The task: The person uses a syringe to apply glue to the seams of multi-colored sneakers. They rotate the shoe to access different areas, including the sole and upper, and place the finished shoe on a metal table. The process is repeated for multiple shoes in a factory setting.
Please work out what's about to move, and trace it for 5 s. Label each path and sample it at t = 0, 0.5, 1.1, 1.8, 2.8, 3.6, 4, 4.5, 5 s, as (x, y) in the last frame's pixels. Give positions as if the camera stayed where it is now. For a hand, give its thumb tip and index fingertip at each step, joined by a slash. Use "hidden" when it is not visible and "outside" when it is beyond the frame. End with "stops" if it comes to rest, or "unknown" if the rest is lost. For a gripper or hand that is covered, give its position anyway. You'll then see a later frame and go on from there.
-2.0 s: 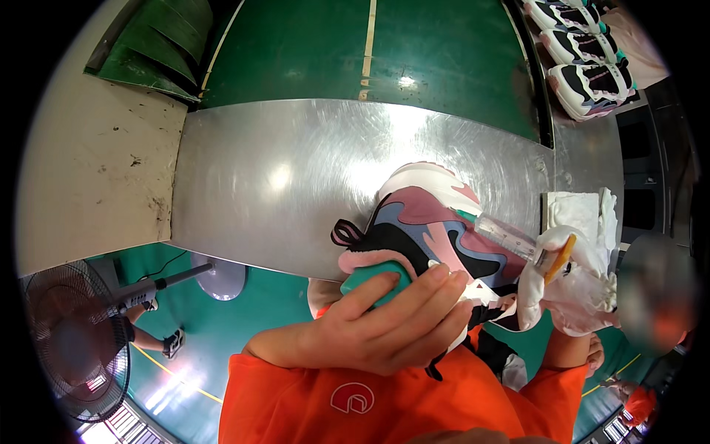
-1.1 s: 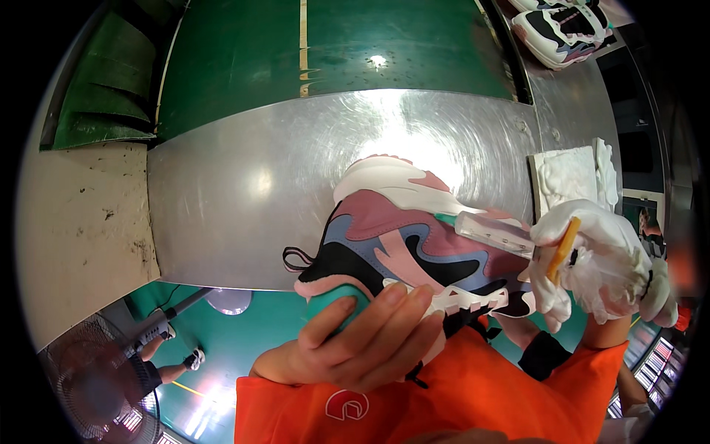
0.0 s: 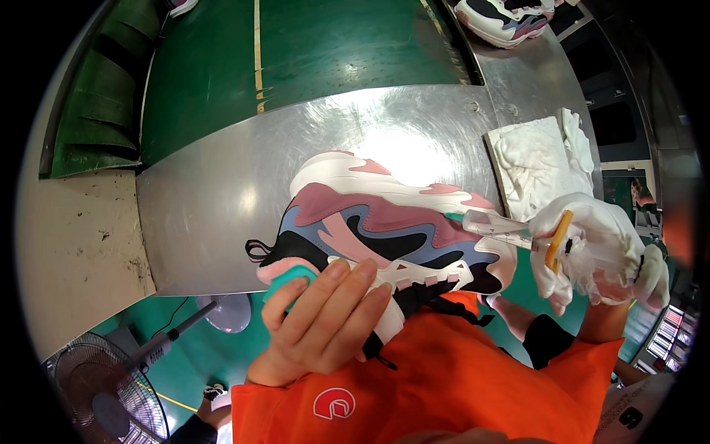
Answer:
multi-colored sneaker: (379, 239) (394, 240) (405, 239) (405, 229) (427, 225) (466, 196) (460, 171) (467, 180) (447, 208)
glue syringe: (503, 229) (530, 239) (547, 244) (555, 242) (543, 253) (531, 242) (502, 233) (525, 239) (568, 203)
left hand: (369, 312)/(379, 286) (367, 296)/(380, 282) (355, 288)/(373, 277) (382, 282)/(373, 278) (397, 277)/(390, 269) (430, 242)/(429, 181) (414, 197)/(416, 128) (417, 213)/(423, 144) (380, 284)/(414, 234)
right hand: (612, 278)/(509, 223) (629, 288)/(536, 228) (631, 294)/(548, 235) (633, 297)/(570, 242) (590, 334)/(548, 252) (535, 325)/(523, 257) (488, 298)/(490, 260) (500, 312)/(518, 268) (523, 263)/(571, 205)

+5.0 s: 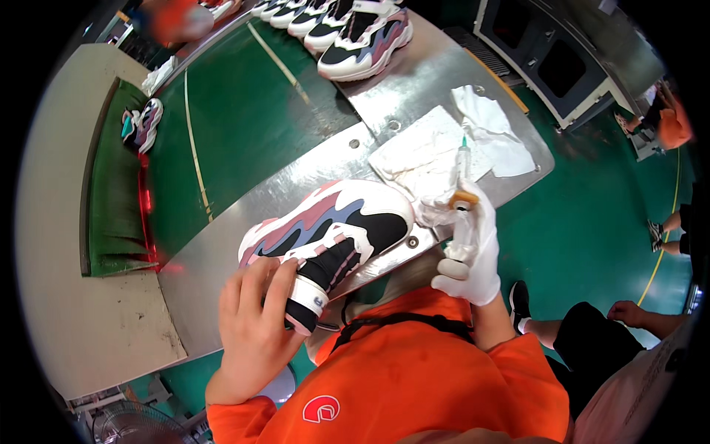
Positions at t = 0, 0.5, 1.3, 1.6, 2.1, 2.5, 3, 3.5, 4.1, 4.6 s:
multi-colored sneaker: (327, 239) (333, 234) (330, 235) (321, 242) (321, 241) (320, 241) (326, 208) (307, 218) (242, 267) (279, 302)
glue syringe: (463, 178) (454, 182) (466, 212) (441, 246) (438, 240) (438, 240) (457, 183) (443, 189) (452, 190) (120, 128)
left hand: (301, 309)/(292, 265) (288, 300)/(280, 248) (296, 305)/(299, 267) (300, 310)/(293, 278) (302, 308)/(293, 281) (302, 309)/(291, 279) (290, 281)/(279, 208) (380, 220)/(367, 177) (230, 245)/(191, 169) (260, 260)/(250, 192)
right hand: (440, 257)/(470, 177) (413, 270)/(448, 186) (481, 270)/(474, 211) (525, 333)/(455, 249) (505, 315)/(446, 248) (499, 322)/(448, 247) (470, 304)/(464, 195) (438, 281)/(443, 192) (455, 279)/(456, 181) (143, 214)/(115, 74)

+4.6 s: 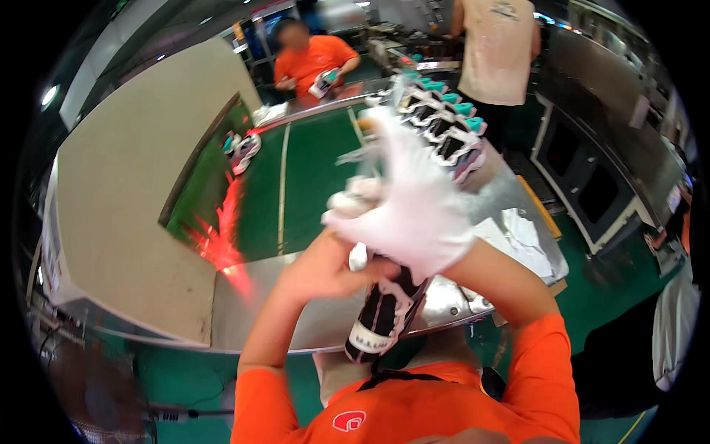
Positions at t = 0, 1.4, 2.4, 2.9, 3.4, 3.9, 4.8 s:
multi-colored sneaker: (388, 305) (370, 276) (350, 272) (353, 281) (349, 288) (352, 289) (345, 293)
glue syringe: (366, 155) (421, 234) (382, 242) (392, 257) (405, 275) (421, 288) (436, 292)
left hand: (389, 273)/(398, 232) (379, 240)/(379, 210) (310, 225)/(319, 215) (302, 224)/(316, 217) (298, 225)/(313, 220) (299, 224)/(314, 222) (299, 225)/(318, 237)
right hand: (348, 207)/(374, 124) (502, 249)/(442, 241) (421, 241)/(402, 243) (431, 253)/(404, 263) (454, 278)/(422, 277) (479, 297)/(438, 289) (482, 295)/(447, 298)

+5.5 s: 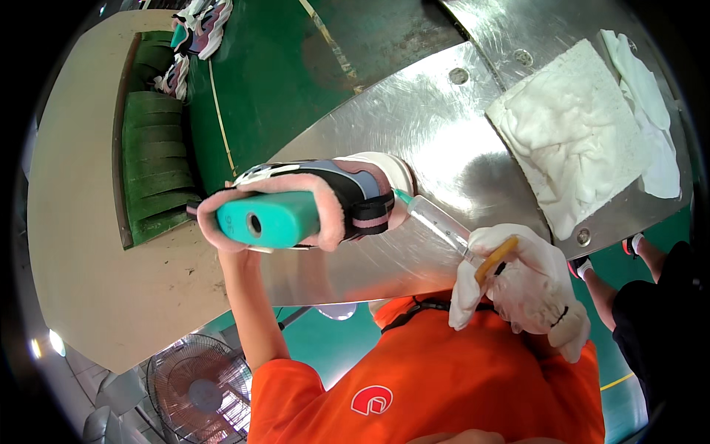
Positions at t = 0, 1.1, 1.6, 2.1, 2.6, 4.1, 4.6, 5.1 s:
multi-colored sneaker: (305, 203) (334, 234) (336, 240) (360, 244) (369, 250) (319, 252) (322, 281) (319, 298)
glue syringe: (442, 225) (427, 222) (420, 230) (416, 250) (415, 271) (442, 40) (262, 389) hidden
left hand: (213, 199)/(230, 193) (278, 297)/(298, 282) (295, 315)/(322, 299) (343, 343)/(364, 323) (367, 356)/(384, 335) (306, 288)/(252, 248) (332, 335)/(259, 308) (326, 349)/(258, 325)
right hand: (521, 336)/(462, 238) (506, 355)/(448, 241) (490, 367)/(439, 249) (458, 340)/(433, 249) (455, 338)/(432, 274) (389, 132)/(415, 10) (323, 430)/(288, 307) unknown

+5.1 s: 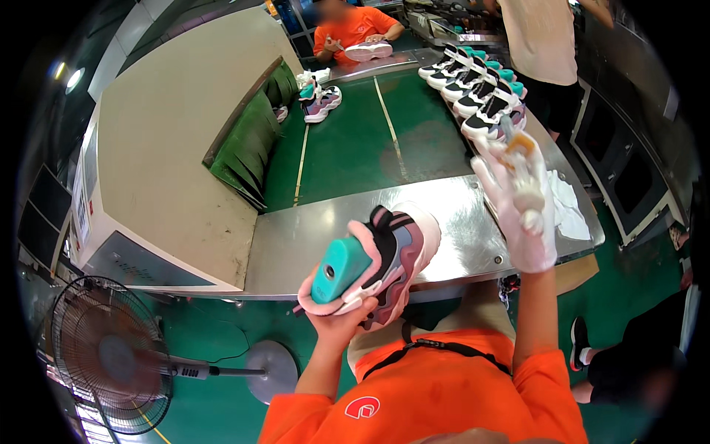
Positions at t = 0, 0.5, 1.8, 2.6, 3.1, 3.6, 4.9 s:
multi-colored sneaker: (375, 266) (363, 240) (298, 160) stops
glue syringe: (513, 139) (513, 206) (537, 240) (520, 213) (513, 225) (512, 220) (402, 212)
multi-colored sneaker: (470, 84) (470, 84) (465, 89) (344, 183) (374, 209) (354, 225) (400, 264)
left hand: (373, 297)/(320, 265) (350, 244)/(332, 225) (455, 87)/(446, 99) (328, 245)/(318, 252) (409, 244)/(413, 200) (341, 266)/(344, 232) (384, 264)/(390, 256)
right hand: (523, 222)/(518, 130) (478, 253)/(513, 202) (497, 266)/(533, 239) (476, 254)/(511, 213) (491, 260)/(518, 217) (503, 271)/(513, 221) (492, 179)/(413, 202)

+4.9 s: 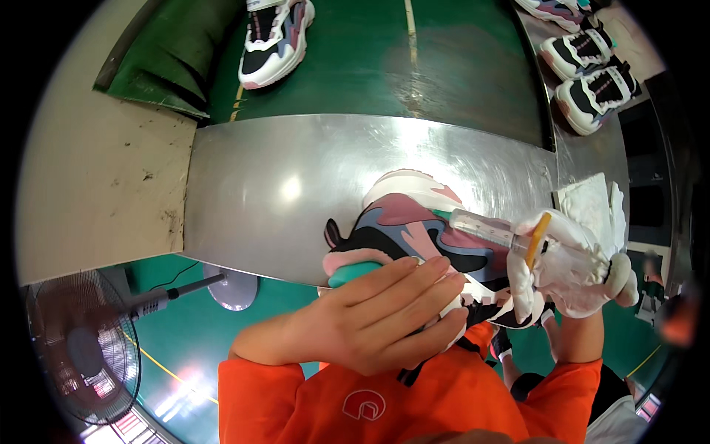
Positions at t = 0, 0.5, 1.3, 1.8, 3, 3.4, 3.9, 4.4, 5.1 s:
glue syringe: (488, 230) (506, 234) (538, 256) (563, 270) (560, 299) (559, 310) (559, 312) (541, 289) (534, 281)
multi-colored sneaker: (427, 246) (434, 248) (449, 259) (455, 266) (461, 283) (465, 282) (484, 276) (505, 250) (493, 229)
left hand: (434, 313)/(451, 311) (436, 315)/(447, 315) (426, 315)/(441, 310) (416, 309)/(436, 301) (433, 338)/(434, 332) (435, 335)/(437, 329) (445, 323)/(458, 306) (473, 273)/(478, 223) (480, 226)/(467, 167)
right hand: (632, 308)/(516, 226) (650, 310)/(538, 228) (659, 334)/(576, 255) (654, 344)/(582, 271) (601, 366)/(563, 301) (590, 377)/(560, 311) (563, 386)/(553, 315) (523, 364)/(536, 315) (495, 378)/(523, 309)

